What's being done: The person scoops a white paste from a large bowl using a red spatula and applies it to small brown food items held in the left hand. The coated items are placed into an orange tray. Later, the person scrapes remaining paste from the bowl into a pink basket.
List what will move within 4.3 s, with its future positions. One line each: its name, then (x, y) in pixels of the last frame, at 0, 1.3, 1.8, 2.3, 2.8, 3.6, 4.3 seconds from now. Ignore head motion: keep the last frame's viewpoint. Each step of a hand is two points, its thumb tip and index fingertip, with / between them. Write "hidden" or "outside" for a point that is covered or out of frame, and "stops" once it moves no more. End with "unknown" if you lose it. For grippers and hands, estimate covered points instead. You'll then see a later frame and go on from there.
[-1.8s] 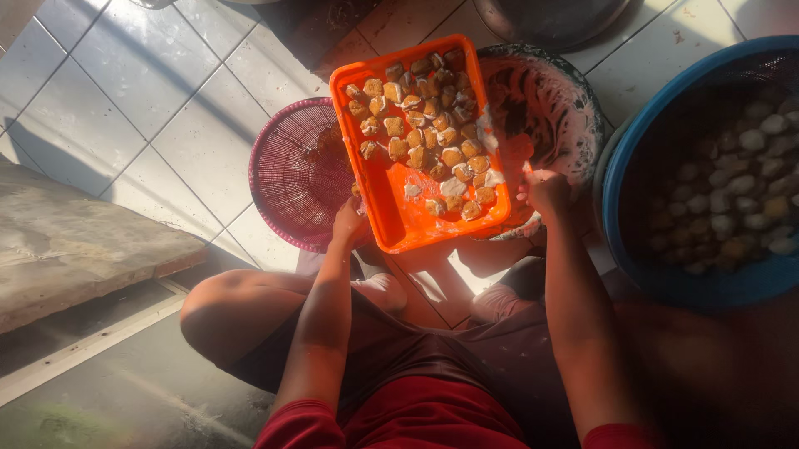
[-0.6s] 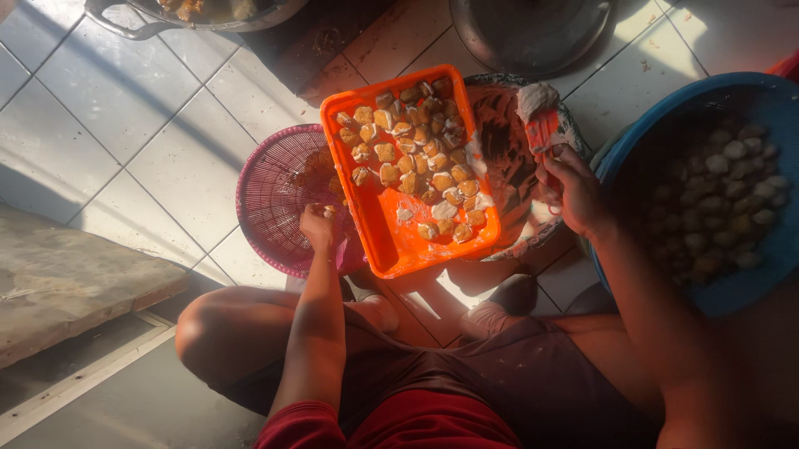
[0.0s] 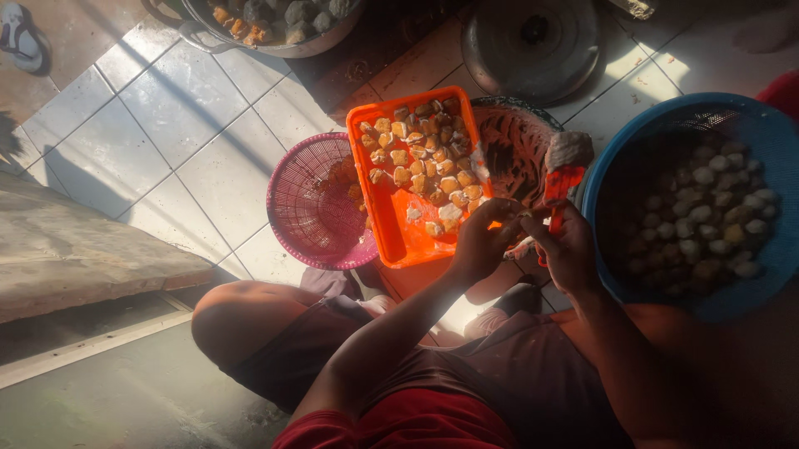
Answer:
red spatula: (562, 185) (540, 197) (530, 205) (542, 191) (566, 171) (502, 267) (509, 237)
brown fried tofu piece: (517, 222) (494, 201) (492, 202) (425, 182) (404, 215) stops
left hand: (517, 219)/(517, 207) (485, 214)/(489, 187) (498, 224)/(487, 193) (436, 204)/(424, 179) (378, 182)/(357, 165) (363, 229)/(360, 224) (311, 198)/(301, 198)
right hand: (529, 222)/(535, 213) (548, 216)/(549, 210) (536, 224)/(548, 213) (558, 221)/(535, 243) (564, 205)/(553, 204) (518, 256)/(517, 252) (531, 256)/(527, 262)

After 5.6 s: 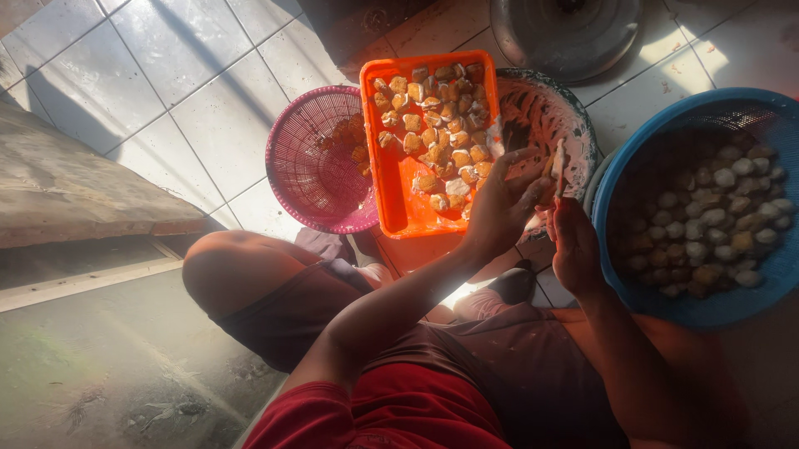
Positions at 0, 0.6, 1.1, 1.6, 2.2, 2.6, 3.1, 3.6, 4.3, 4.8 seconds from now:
red spatula: (558, 175) (577, 185) (574, 187) (598, 174) (591, 164) (525, 167) (517, 138) (506, 103) (615, 184) (629, 160)
orange tray: (432, 145) (432, 145) (432, 145) (432, 145) (432, 145) (426, 126) (421, 132) (438, 147) stops
brown fried tofu piece: (534, 175) (514, 180) (532, 175) (474, 169) (437, 202) stops
left hand: (541, 182)/(534, 157) (544, 202)/(537, 140) (535, 203)/(537, 153) (476, 189)/(476, 162) (388, 138)/(382, 125) (375, 160)/(364, 151) (351, 151)/(359, 150) (325, 166)/(318, 171) (336, 142)/(333, 148) (398, 108)/(384, 102)
right hand: (562, 207)/(540, 211) (581, 209)/(586, 200) (581, 209)/(592, 199) (604, 205)/(596, 197) (588, 199)/(579, 205) (528, 186)/(523, 186) (517, 150)/(511, 149) (515, 120)/(507, 132) (630, 203)/(606, 214) (620, 205)/(622, 205)

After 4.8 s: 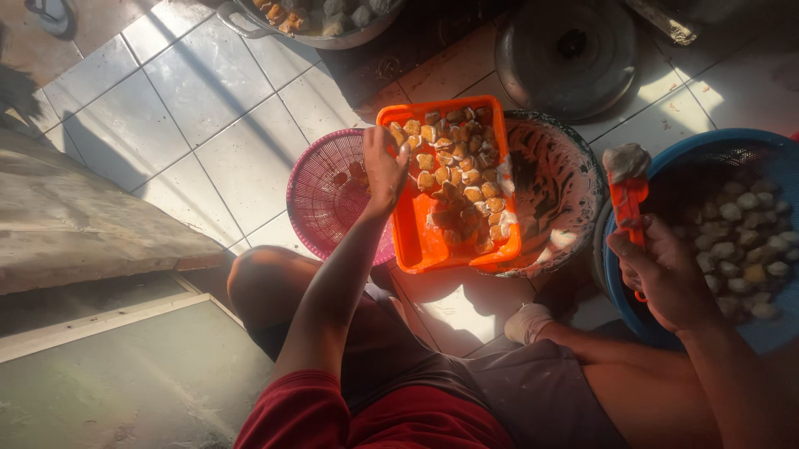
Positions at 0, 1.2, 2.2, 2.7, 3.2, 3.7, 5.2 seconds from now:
red spatula: (628, 197) (648, 196) (621, 189) (621, 193) (583, 210) (614, 185) (538, 265)
brown fried tofu piece: (391, 147) (586, 210) (551, 171) (567, 178) (546, 175) (417, 205) (425, 203)
left hand: (406, 147)/(392, 141) (575, 204)/(576, 206) (562, 192)/(554, 161) (578, 197)/(583, 150) (561, 198)/(546, 143) (426, 210)/(415, 178) (382, 193)/(377, 192)
right hand: (621, 240)/(624, 240) (643, 232)/(626, 235) (649, 218)/(655, 202) (645, 223)/(642, 213) (618, 235)/(601, 234) (630, 226)/(600, 235) (547, 264)/(557, 263)

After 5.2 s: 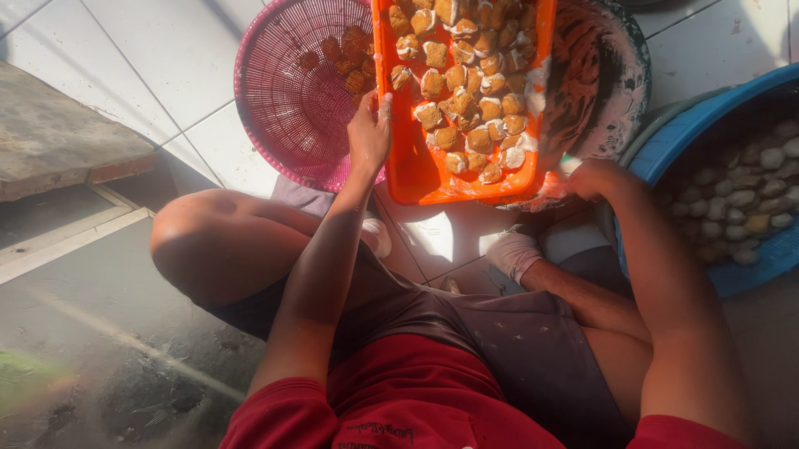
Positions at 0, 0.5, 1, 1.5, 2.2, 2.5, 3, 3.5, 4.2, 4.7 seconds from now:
red spatula: (553, 187) (555, 188) (652, 185) outside outside outside outside outside outside (759, 168)
orange tray: (462, 87) (455, 83) (482, 86) stops
left hand: (387, 98)/(378, 92) (355, 92)/(365, 96) (357, 110)/(339, 90) (363, 83)/(352, 77) (652, 202)/(676, 144) (680, 245)/(713, 222) (704, 213)/(694, 217) (768, 171)/(749, 147) (707, 126)/(726, 72) (708, 134)/(712, 114)
right hand: (564, 187)/(574, 186) (573, 197)/(569, 211) (669, 218)/(647, 227) outside/(751, 261) (743, 225)/(729, 216) (757, 233)/(736, 235) (759, 226)/(740, 215) (785, 217)/(724, 207) outside/(791, 218) (768, 217)/(727, 210)

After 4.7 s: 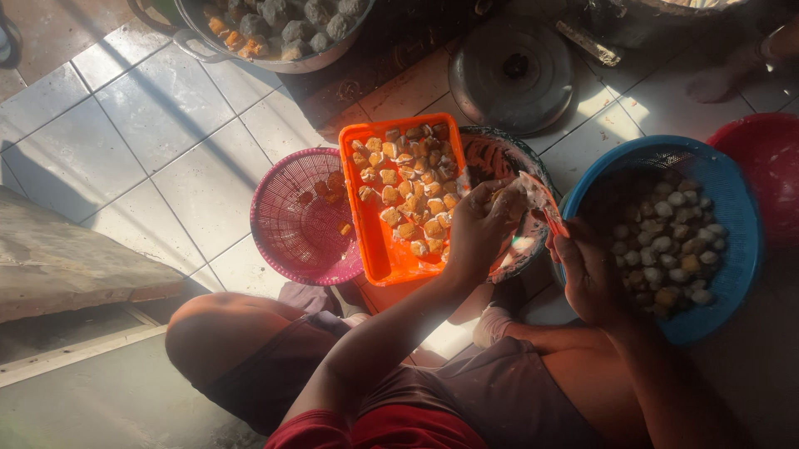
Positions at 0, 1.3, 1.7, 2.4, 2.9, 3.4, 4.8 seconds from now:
red spatula: (546, 208) (508, 230) (520, 218) (509, 173) (475, 233) (457, 206) hidden
orange tray: (406, 198) (406, 198) (406, 198) (386, 198) (369, 211) (370, 217) (379, 210)
brown fried tofu piece: (513, 193) (472, 195) (457, 206) (347, 271) stops
left hand: (508, 194)/(515, 185) (468, 205)/(475, 181) (460, 226)/(461, 192) (345, 227)/(303, 208) (312, 231)/(311, 222) (307, 231)/(302, 222) (289, 219)/(293, 223)
right hand: (562, 236)/(546, 239) (547, 251)/(547, 224) (552, 253)/(540, 244) (525, 203)/(524, 205) (471, 258)/(471, 260) (454, 227)/(448, 223) unknown

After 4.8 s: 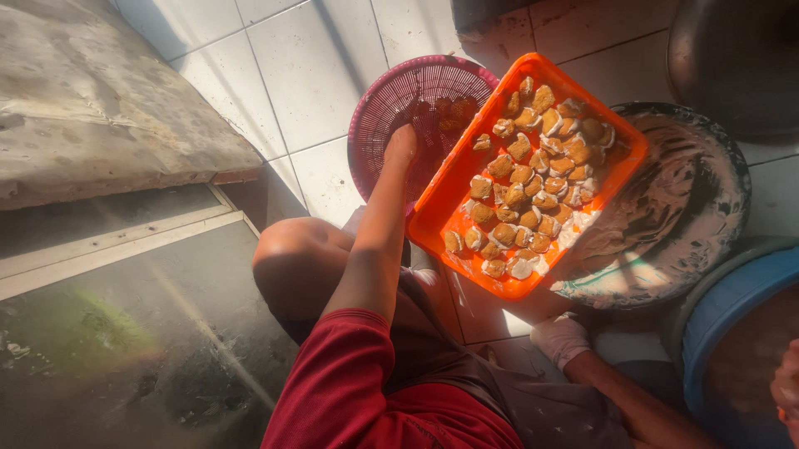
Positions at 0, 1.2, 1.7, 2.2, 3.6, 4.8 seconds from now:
brown fried tofu piece: hidden (693, 245) (760, 340) (776, 347) outside (541, 154)
left hand: (412, 134)/(413, 138) (701, 275)/(709, 259) outside outside outside (547, 175)/(538, 142)

